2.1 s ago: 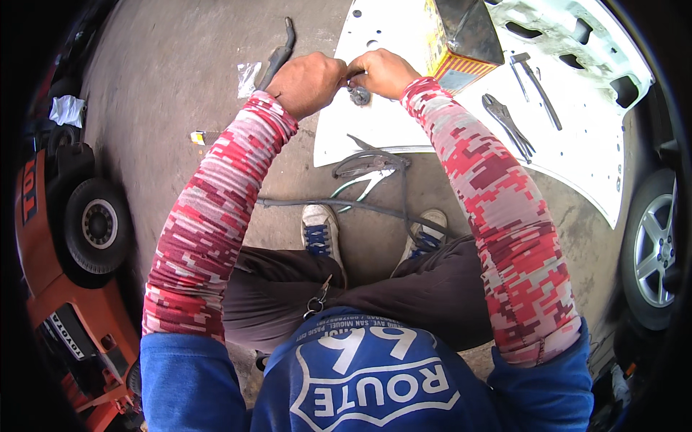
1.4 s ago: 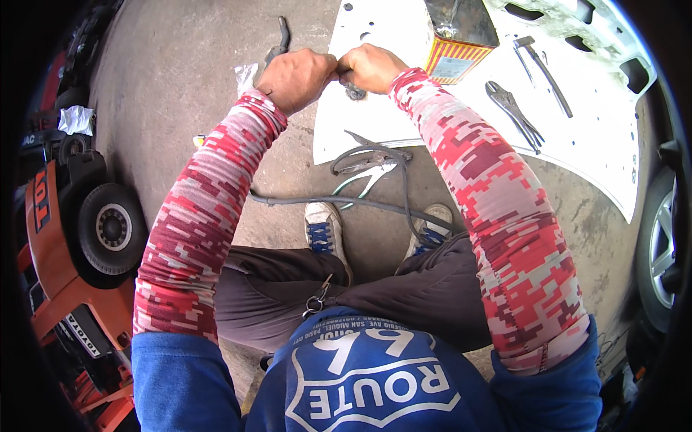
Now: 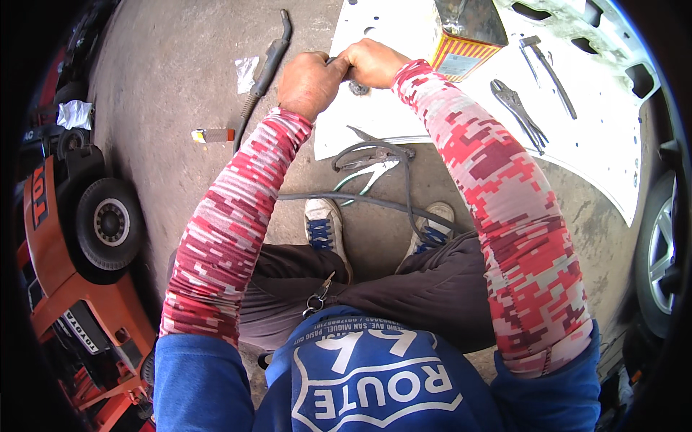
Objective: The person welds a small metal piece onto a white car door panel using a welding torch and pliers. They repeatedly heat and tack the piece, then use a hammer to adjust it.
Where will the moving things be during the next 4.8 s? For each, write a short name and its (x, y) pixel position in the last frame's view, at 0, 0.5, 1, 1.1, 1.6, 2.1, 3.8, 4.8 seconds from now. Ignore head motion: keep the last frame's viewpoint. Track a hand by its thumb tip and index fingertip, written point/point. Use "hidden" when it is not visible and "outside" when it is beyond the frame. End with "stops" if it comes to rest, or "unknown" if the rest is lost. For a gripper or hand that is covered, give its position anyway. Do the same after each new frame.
L-shaped metal socket wrench: (332, 60) hidden hidden hidden (331, 60) (325, 101) (327, 134) (343, 91)
left hand: (346, 58)/(328, 71) (346, 56)/(343, 77) (323, 64)/(336, 67) (325, 66)/(339, 70) (322, 56)/(334, 68) (318, 108)/(325, 120) (327, 136)/(313, 152) (338, 109)/(327, 118)
right hand: (343, 77)/(335, 72) (345, 74)/(339, 70) (337, 73)/(332, 69) (339, 74)/(334, 70) (338, 62)/(333, 54) outside unknown

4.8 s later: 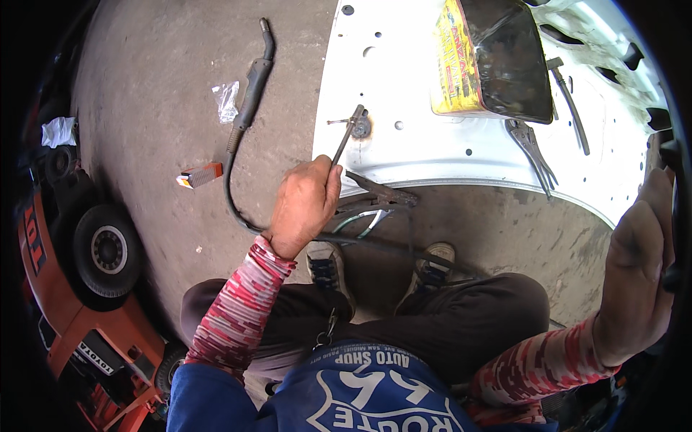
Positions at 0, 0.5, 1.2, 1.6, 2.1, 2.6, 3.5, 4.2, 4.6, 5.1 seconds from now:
L-shaped metal socket wrench: (342, 146) (367, 178) (356, 167) (426, 214) (416, 240) (420, 258) (265, 106) (415, 172) (463, 204) (480, 234)
yellow rectangular tin of hardware: (492, 63) (492, 63) (492, 63) (492, 63) (485, 54) (486, 53) (486, 51) (456, 84) (449, 87) (439, 88)
small dark bolt: (336, 122) (336, 122) (336, 122) (336, 122) (336, 122) (336, 122) (316, 87) (301, 59) stops
left hand: (337, 172)/(325, 180) (350, 187)/(338, 193) (351, 187)/(338, 194) (405, 238)/(397, 233) (400, 263)/(395, 257) (406, 261)/(398, 255) (265, 117)/(273, 130) (405, 187)/(395, 190) (448, 230)/(440, 222) (455, 170)/(457, 190)

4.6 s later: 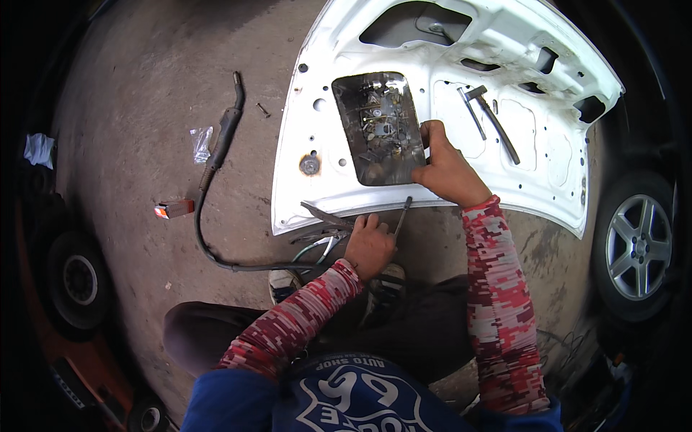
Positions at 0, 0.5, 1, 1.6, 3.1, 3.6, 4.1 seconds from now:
yellow rectangular tin of hardware: (379, 127) (371, 130) (361, 132) (409, 142) (405, 152) (404, 153) (405, 158)
left hand: (391, 248)/(384, 243) (376, 191)/(381, 206) (396, 123)/(373, 95) (414, 166)/(412, 141) (409, 133)/(400, 114) (405, 163)/(395, 137) (405, 147)/(395, 134)
right hand: (416, 170)/(423, 133) (412, 171)/(418, 134) (417, 163)/(419, 136) (437, 134)/(439, 97) (432, 130)/(421, 107) stops

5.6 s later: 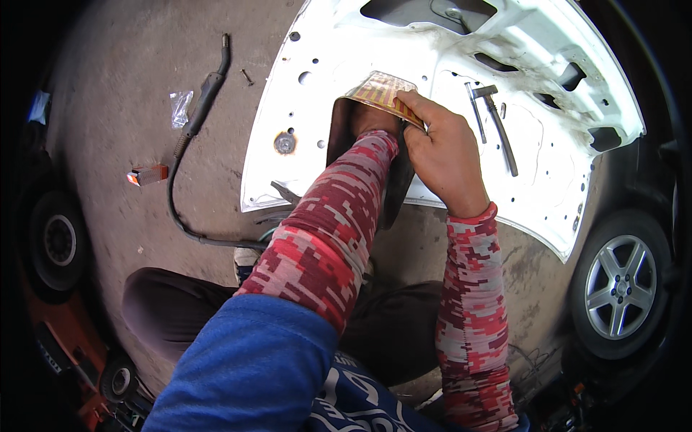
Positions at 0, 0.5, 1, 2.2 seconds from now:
yellow rectangular tin of hardware: (375, 130) (371, 125) (367, 128) (407, 95)
left hand: (396, 97)/(387, 89) (396, 99)/(384, 96) (398, 100)/(389, 100) (401, 140)/(397, 123)
right hand: (417, 127)/(407, 95) (415, 121)/(406, 91) (413, 123)/(405, 93) (435, 88)/(443, 66)

